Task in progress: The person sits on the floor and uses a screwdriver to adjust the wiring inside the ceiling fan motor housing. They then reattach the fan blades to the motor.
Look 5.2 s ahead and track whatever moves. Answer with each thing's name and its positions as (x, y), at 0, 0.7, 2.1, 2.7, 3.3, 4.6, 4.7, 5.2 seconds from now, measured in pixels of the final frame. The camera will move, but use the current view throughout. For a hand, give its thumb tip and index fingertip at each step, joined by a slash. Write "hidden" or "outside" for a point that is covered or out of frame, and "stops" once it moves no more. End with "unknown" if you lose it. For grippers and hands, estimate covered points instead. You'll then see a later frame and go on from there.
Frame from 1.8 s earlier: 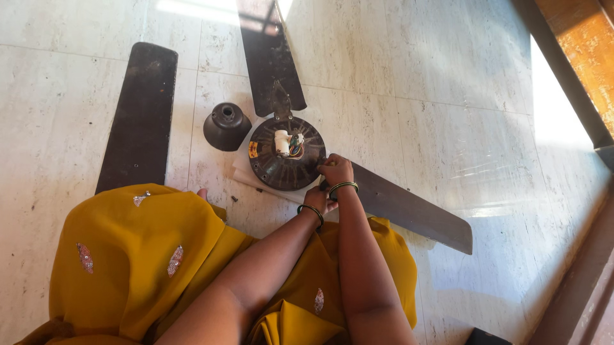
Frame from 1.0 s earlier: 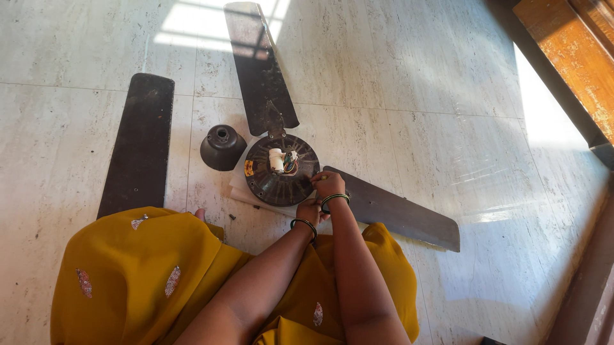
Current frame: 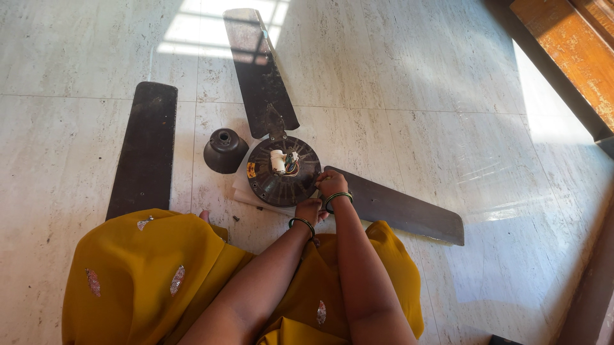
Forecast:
left hand: (320, 201)/(323, 201) (326, 206)/(326, 212) (313, 202)/(310, 208) (316, 189)/(317, 186) (314, 185)/(314, 182) stops
right hand: (318, 185)/(319, 182) (317, 185)/(319, 183) (318, 186)/(320, 184) (321, 184)/(322, 185) (319, 182)/(320, 183) (333, 160)/(342, 158) (331, 161)/(341, 158) (326, 160)/(335, 156)

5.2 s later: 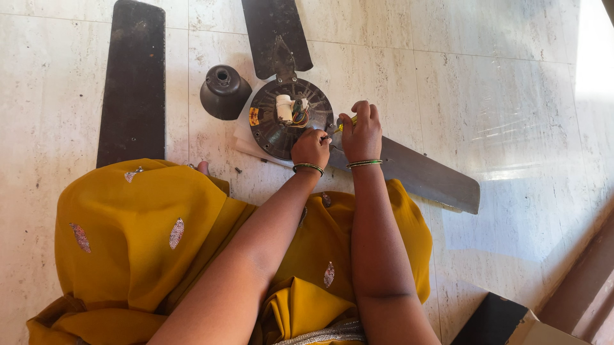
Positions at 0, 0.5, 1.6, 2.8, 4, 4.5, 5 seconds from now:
yellow-handled screwdriver: (346, 124) hidden hidden hidden (335, 130) (335, 127) (342, 127)
left hand: (329, 140)/(325, 136) (329, 140)/(325, 136) (321, 142)/(325, 139) (329, 140)/(329, 128) (334, 134)/(339, 124) (334, 122)/(341, 121) (332, 124)/(335, 99)
right hand: (343, 115)/(355, 111) (337, 115)/(348, 109) (330, 124)/(345, 117) (334, 122)/(346, 119) (343, 123)/(347, 120) (338, 121)/(347, 115) (350, 120)/(350, 113)

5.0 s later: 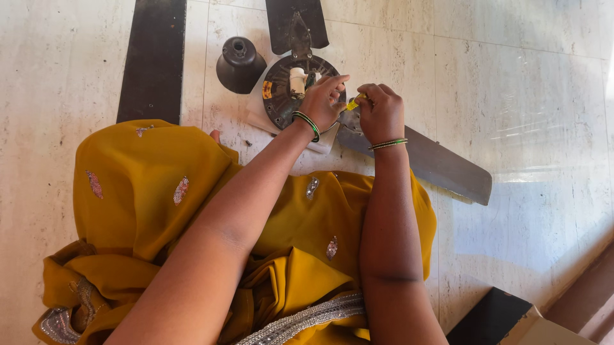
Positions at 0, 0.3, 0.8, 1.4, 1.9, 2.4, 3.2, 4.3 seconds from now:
left hand: (344, 105)/(347, 80) (349, 104)/(352, 97) (349, 107)/(354, 100) (343, 104)/(350, 98) (350, 112)/(349, 101) (344, 107)/(350, 104) stops
right hand: (360, 98)/(360, 90) (350, 96)/(359, 93) (361, 99)/(353, 93) (355, 100)/(360, 92) (359, 104)/(353, 98) (353, 101)/(360, 95) (351, 103)/(360, 101) (351, 104)/(358, 104)

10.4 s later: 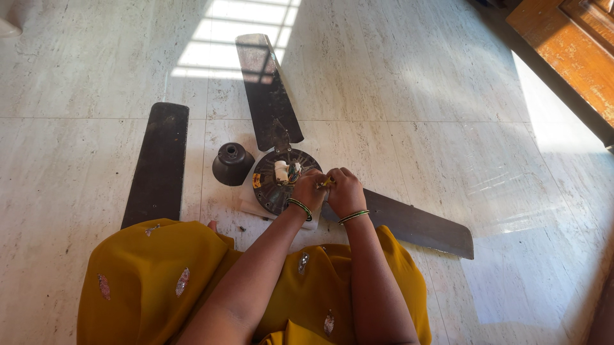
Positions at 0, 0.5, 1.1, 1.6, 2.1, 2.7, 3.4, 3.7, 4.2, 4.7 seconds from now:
right hand: (330, 183)/(328, 178) (325, 178)/(333, 176) (326, 179)/(328, 175) (323, 176)/(330, 176) (327, 181)/(324, 175) (326, 179)/(327, 175) (326, 180)/(328, 172) (326, 180)/(325, 174) (327, 176)/(329, 170) (326, 174)/(322, 165)

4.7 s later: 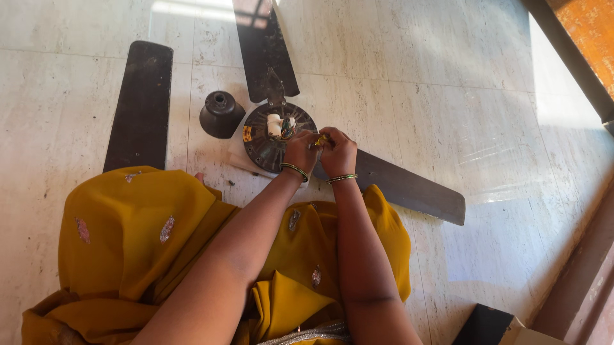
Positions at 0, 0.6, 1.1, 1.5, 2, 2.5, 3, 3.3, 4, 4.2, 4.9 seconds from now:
left hand: (317, 145)/(322, 139) (271, 149)/(271, 142) (297, 147)/(299, 142) (312, 152)/(312, 141) (314, 150)/(316, 146) (316, 151)/(318, 142) (314, 153)/(317, 148) (315, 153)/(316, 148) (315, 148)/(316, 146) (317, 152)/(319, 146) (314, 153)/(315, 137)

